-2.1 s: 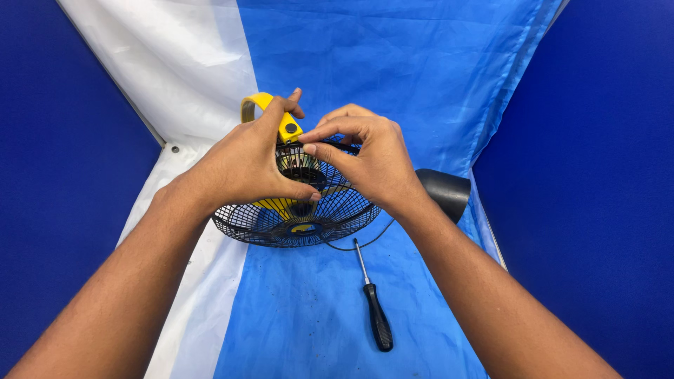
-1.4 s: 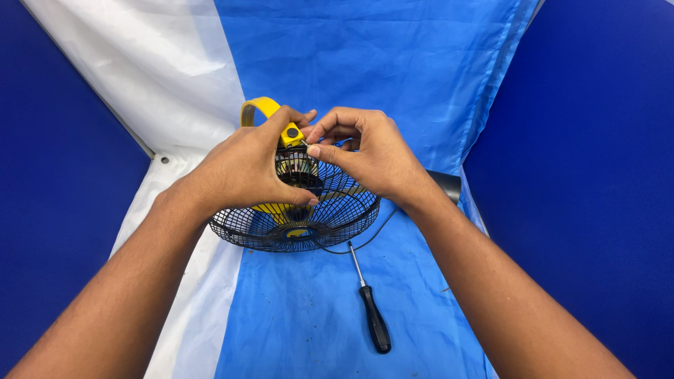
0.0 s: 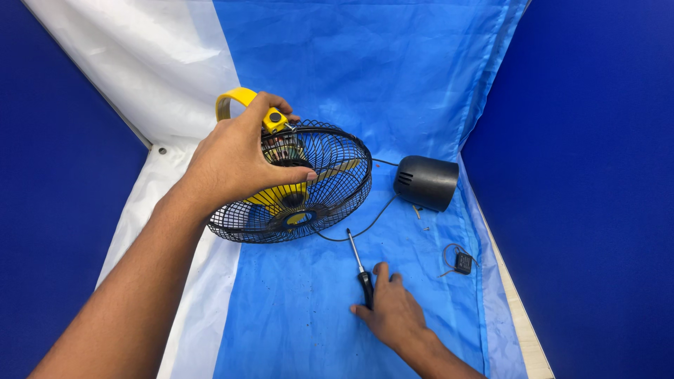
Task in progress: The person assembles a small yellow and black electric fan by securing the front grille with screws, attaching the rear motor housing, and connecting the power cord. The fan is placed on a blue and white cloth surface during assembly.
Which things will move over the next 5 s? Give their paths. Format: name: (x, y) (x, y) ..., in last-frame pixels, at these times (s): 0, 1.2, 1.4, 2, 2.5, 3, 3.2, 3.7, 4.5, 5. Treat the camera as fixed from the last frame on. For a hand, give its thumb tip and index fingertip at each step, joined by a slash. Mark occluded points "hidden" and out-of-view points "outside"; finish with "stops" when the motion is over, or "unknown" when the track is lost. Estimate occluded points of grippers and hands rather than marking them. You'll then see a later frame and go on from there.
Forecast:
black-handled screwdriver: (365, 280) (363, 182) (361, 180) (364, 187) (361, 187) (363, 186) (368, 180) (372, 162) (380, 186) (388, 182)
small silver screw: (290, 127) (279, 118) (284, 120) (289, 118) (289, 119) (288, 117) (288, 118) (291, 116) (302, 125) (307, 128)
left hand: (315, 181)/(285, 113) (310, 169)/(279, 113) (312, 171)/(284, 114) (313, 171)/(287, 112) (313, 171)/(287, 113) (312, 171)/(288, 113) (312, 172)/(287, 113) (315, 172)/(290, 113) (319, 179)/(299, 117) (322, 181)/(302, 121)
right hand: (357, 308)/(381, 275) (365, 198)/(364, 183) (364, 196)/(362, 184) (363, 202)/(362, 194) (362, 203)/(361, 194) (362, 202)/(360, 192) (369, 197)/(370, 186) (384, 198)/(388, 172) (411, 193)/(393, 192) (412, 200)/(405, 187)

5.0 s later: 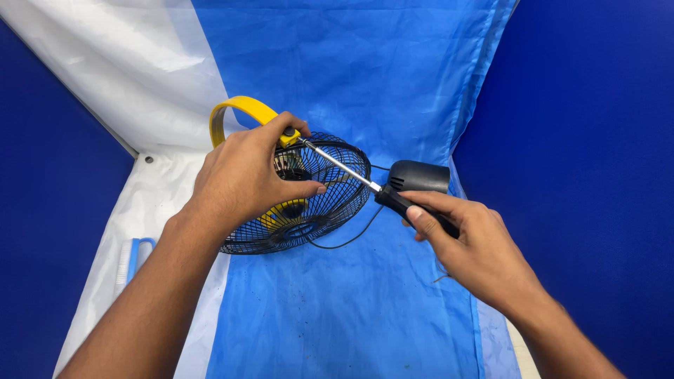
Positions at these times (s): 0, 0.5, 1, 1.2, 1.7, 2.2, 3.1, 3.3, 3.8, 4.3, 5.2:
black-handled screwdriver: (388, 196) (388, 200) (387, 199) (386, 201) (385, 206) (389, 204) (392, 202) (387, 217) (397, 206) (394, 204) (383, 211)
small silver screw: (302, 140) (304, 144) (302, 143) (304, 143) (303, 145) (305, 147) (309, 150) (307, 152) (313, 152) (304, 155) (300, 155)
left hand: (320, 195)/(297, 134) (320, 197)/(299, 136) (320, 197)/(299, 134) (320, 197)/(299, 135) (318, 199)/(299, 137) (322, 201)/(302, 140) (321, 203)/(304, 142) (322, 207)/(307, 144) (327, 205)/(308, 144) (319, 212)/(306, 141) (314, 208)/(297, 145)
right hand: (411, 212)/(402, 198) (407, 217)/(409, 217) (409, 220)/(409, 210) (407, 224)/(407, 211) (427, 200)/(396, 222) (418, 206)/(400, 215) (397, 227)/(400, 200) (403, 223)/(385, 234) (412, 222)/(403, 207) (404, 229)/(406, 201) (396, 219)/(392, 233)

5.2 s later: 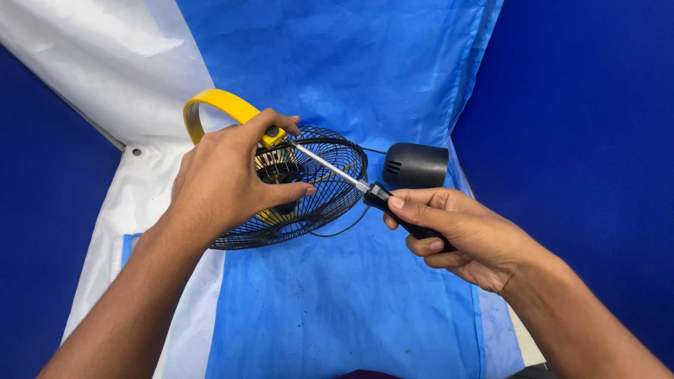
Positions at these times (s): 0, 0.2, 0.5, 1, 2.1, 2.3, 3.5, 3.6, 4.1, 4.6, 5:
yellow and black electric fan: (283, 182) (274, 180) (278, 181) (280, 180) (276, 182) (276, 183) (271, 178) stops
black-handled screwdriver: (377, 196) (368, 181) (372, 185) (377, 185) (372, 187) (370, 187) (359, 176) (358, 178) (357, 185) (356, 174) (353, 183)
small silver screw: (288, 139) (276, 134) (281, 135) (287, 136) (281, 140) (279, 139) (268, 129) (267, 130) (269, 132) (263, 131) (263, 133)
left hand: (305, 194)/(284, 128) (303, 190)/(279, 125) (304, 191)/(283, 125) (307, 194)/(287, 130) (302, 195)/(284, 132) (302, 195)/(283, 132) (291, 185)/(270, 129) (291, 187)/(269, 130) (295, 189)/(274, 131) (290, 190)/(267, 130) (290, 191)/(268, 131)
right hand: (390, 203)/(387, 218) (386, 213)/(382, 171) (389, 204)/(378, 176) (379, 201)/(376, 162) (377, 203)/(375, 168) (375, 201)/(372, 171) (366, 193)/(361, 159) (366, 195)/(361, 162) (375, 197)/(356, 184) (363, 193)/(359, 153) (363, 198)/(357, 166)

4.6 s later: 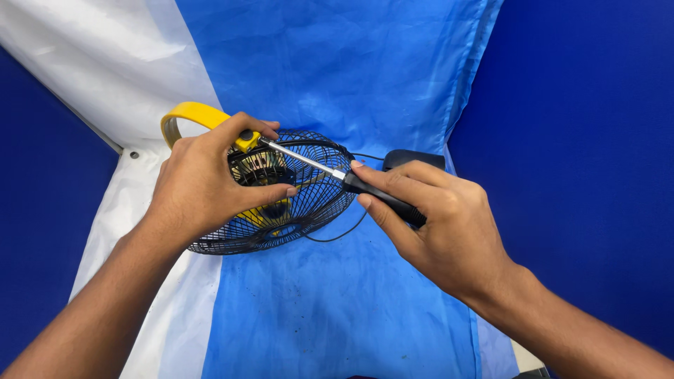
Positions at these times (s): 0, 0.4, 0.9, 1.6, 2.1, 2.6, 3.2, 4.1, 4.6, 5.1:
yellow and black electric fan: (269, 186) (268, 187) (270, 188) (266, 187) (267, 186) (273, 185) (269, 187) (279, 188) (273, 204) (283, 213)
black-handled screwdriver: (353, 182) (351, 191) (357, 190) (351, 179) (355, 182) (359, 198) (353, 193) (413, 230) (390, 215) (390, 215)
left hand: (289, 196)/(268, 137) (290, 197)/(268, 138) (293, 196)/(272, 137) (291, 192)/(269, 135) (292, 194)/(271, 136) (298, 198)/(278, 135) (293, 197)/(274, 139) (282, 223)/(282, 129) (261, 259)/(275, 187) (261, 266)/(299, 242)
right hand: (360, 201)/(357, 161) (361, 206)/(355, 173) (366, 211)/(356, 181) (362, 193)/(361, 166) (368, 193)/(361, 187) (365, 224)/(362, 195) (362, 208)/(357, 175) (420, 250)/(422, 224) (386, 199)/(379, 217) (342, 200)/(339, 209)

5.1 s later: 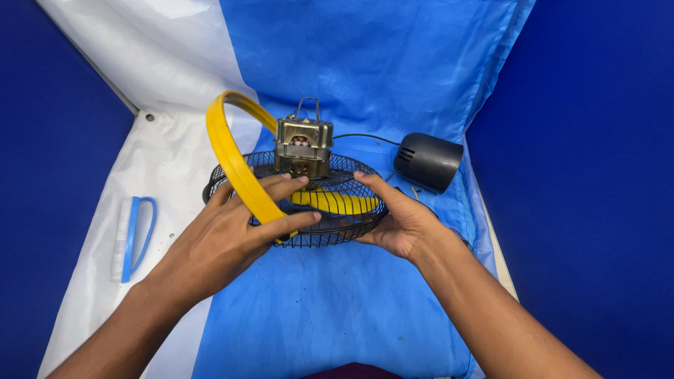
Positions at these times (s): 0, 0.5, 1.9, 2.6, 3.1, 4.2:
yellow and black electric fan: (297, 187) (308, 193) (317, 211) (322, 203) (322, 203) (312, 212)
left hand: (270, 240)/(312, 219) (272, 281)/(254, 216) (290, 260)/(288, 230) (282, 260)/(273, 224) (282, 250)/(279, 213) (309, 234)/(282, 188)
right hand: (357, 176)/(351, 184) (355, 198)/(371, 181) (378, 244)/(372, 247) (414, 242)/(410, 230) (442, 244)/(463, 231) (440, 254)/(460, 241)

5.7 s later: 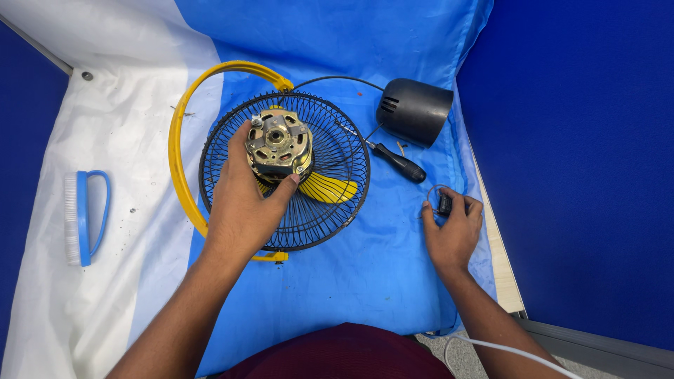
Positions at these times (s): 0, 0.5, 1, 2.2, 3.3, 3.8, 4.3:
small black capacitor with wires: (444, 204) (444, 205) (443, 206) (446, 205) (444, 205) (466, 176) (448, 158)
left hand: (296, 178)/(243, 122) (297, 177)/(244, 118) (295, 182)/(240, 122) (294, 184)/(235, 125) (290, 186)/(240, 125) stops
right hand: (424, 206)/(444, 193) (424, 207)/(444, 193) (424, 207)/(445, 194) (427, 206)/(447, 194) (425, 206)/(445, 194) (459, 174)/(468, 165) (467, 141)/(449, 146)

